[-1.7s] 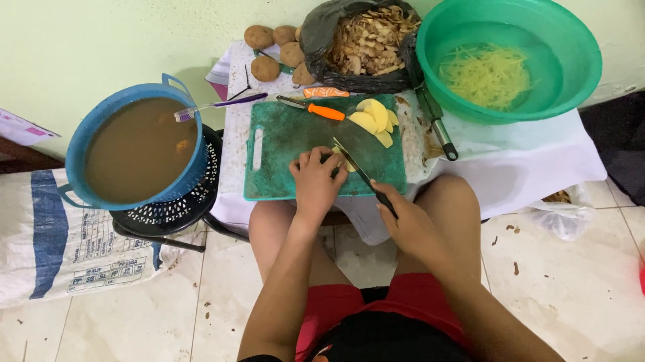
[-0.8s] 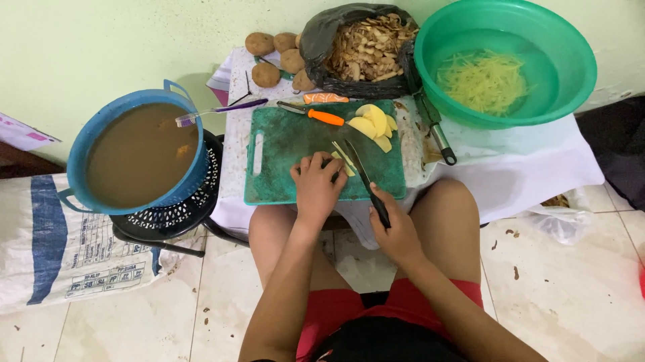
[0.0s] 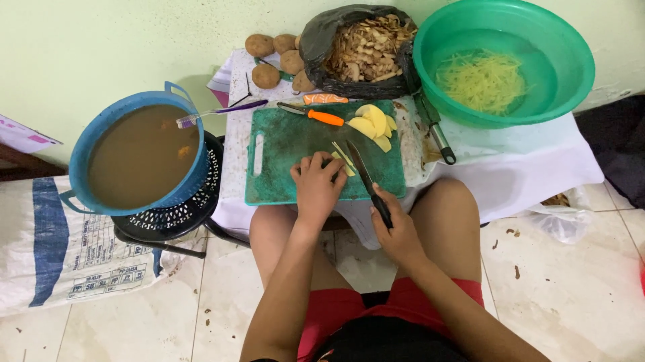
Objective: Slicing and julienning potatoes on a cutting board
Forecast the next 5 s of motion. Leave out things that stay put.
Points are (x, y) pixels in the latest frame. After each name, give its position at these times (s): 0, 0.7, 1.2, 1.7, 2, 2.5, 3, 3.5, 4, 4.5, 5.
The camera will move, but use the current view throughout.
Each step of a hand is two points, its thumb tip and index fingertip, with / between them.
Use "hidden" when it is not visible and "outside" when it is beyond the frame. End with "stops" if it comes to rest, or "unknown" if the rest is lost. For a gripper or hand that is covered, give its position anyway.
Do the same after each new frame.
black-handled kitchen knife: (369, 184) (363, 179) (361, 183) (362, 182) (363, 183) (361, 180) (363, 179) (352, 174) (364, 190) (360, 184) (352, 178)
right hand: (375, 210)/(375, 188) (376, 196)/(368, 179) (376, 208)/(368, 185) (376, 202)/(367, 182) (380, 203)/(370, 186) (378, 203)/(369, 185) (377, 200)/(368, 185) (367, 194)/(353, 174) (383, 217)/(375, 199) (376, 206)/(365, 186) (370, 203)/(354, 184)

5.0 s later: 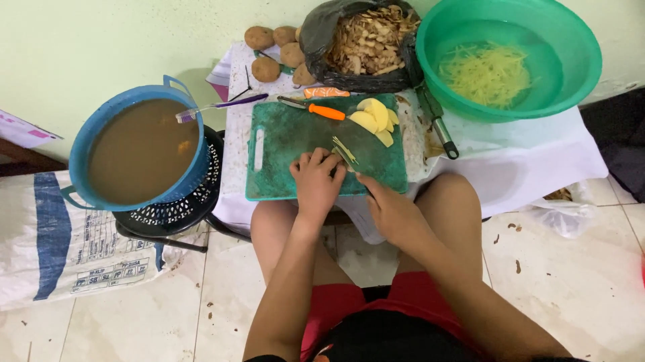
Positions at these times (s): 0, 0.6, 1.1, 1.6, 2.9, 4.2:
black-handled kitchen knife: (355, 170) (363, 176) (349, 165) (368, 181) stops
right hand: (373, 195)/(356, 176) (377, 196)/(366, 178) (362, 182)/(353, 166) (387, 206)/(378, 190) (388, 208)/(376, 189) (383, 206)/(373, 187)

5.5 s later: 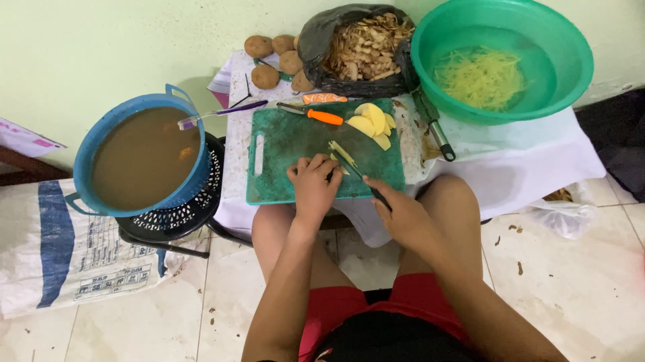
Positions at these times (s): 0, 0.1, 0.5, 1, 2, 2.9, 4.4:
black-handled kitchen knife: (363, 178) (361, 175) (360, 183) (347, 172) (357, 183) (365, 183) (360, 182)
right hand: (379, 199)/(368, 180) (375, 195)/(365, 176) (375, 203)/(363, 182) (364, 193)/(353, 176) (373, 203)/(363, 187) stops

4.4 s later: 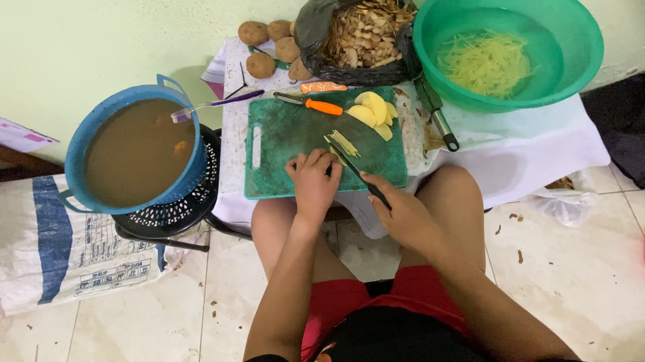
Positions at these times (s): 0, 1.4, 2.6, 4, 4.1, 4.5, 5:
black-handled kitchen knife: (360, 174) (356, 179) (349, 171) (347, 172) (357, 183) (358, 180) (342, 164)
right hand: (375, 197)/(367, 176) (373, 200)/(361, 178) (366, 196)/(355, 174) (365, 198)/(354, 175) (372, 206)/(362, 183) (371, 197)/(361, 176) (360, 186)/(348, 168)

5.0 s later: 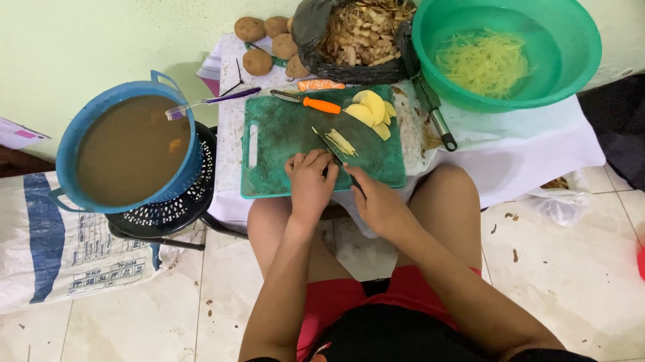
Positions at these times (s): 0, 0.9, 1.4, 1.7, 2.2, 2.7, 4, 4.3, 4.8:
black-handled kitchen knife: (341, 163) (351, 174) (350, 171) (360, 177) (351, 178) (352, 167) (370, 169) (373, 176) (392, 196)
left hand: (331, 157)/(334, 157) (332, 158)/(334, 158) (332, 157)/(334, 157) (331, 158)/(334, 156) (332, 159)/(334, 158) (332, 156)/(332, 154) (333, 160)/(340, 150) (366, 183)/(369, 166) (357, 173)/(350, 148)
right hand: (359, 185)/(346, 167) (367, 196)/(356, 174) (366, 194)/(355, 174) (375, 199)/(366, 176) (368, 204)/(358, 184) (367, 186)/(358, 166) (387, 196)/(377, 174) (391, 205)/(381, 183) (408, 220)/(398, 199)

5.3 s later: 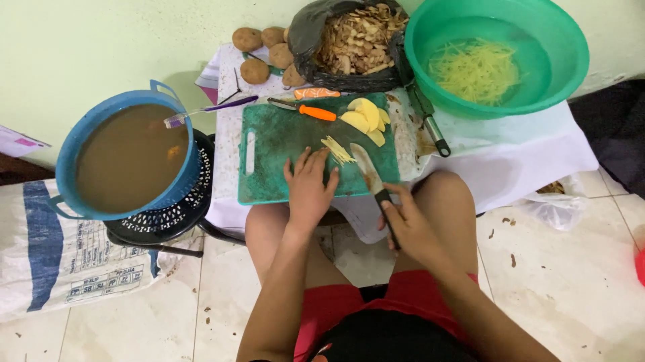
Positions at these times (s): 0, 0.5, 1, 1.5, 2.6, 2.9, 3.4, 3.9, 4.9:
black-handled kitchen knife: (377, 189) (353, 183) (366, 181) (475, 55) (412, 120) (381, 173) (391, 185) (397, 190) (390, 160)
potato slice cut into thin strips: (337, 150) (340, 151) (349, 152) (464, 33) hidden hidden hidden hidden hidden
left hand: (336, 168)/(328, 149) (347, 173)/(339, 150) (332, 166)/(315, 138) (337, 173)/(318, 143) (326, 167)/(312, 142) (326, 154)/(320, 137) (366, 138)/(353, 119) (345, 123)/(346, 119) (352, 122)/(347, 122)
right hand: (389, 204)/(384, 187) (361, 193)/(359, 179) (382, 190)/(375, 176) (487, 79)/(495, 61) (418, 138)/(421, 119) (391, 190)/(391, 178) (406, 205)/(402, 205) (411, 209)/(404, 209) (401, 181)/(402, 171)

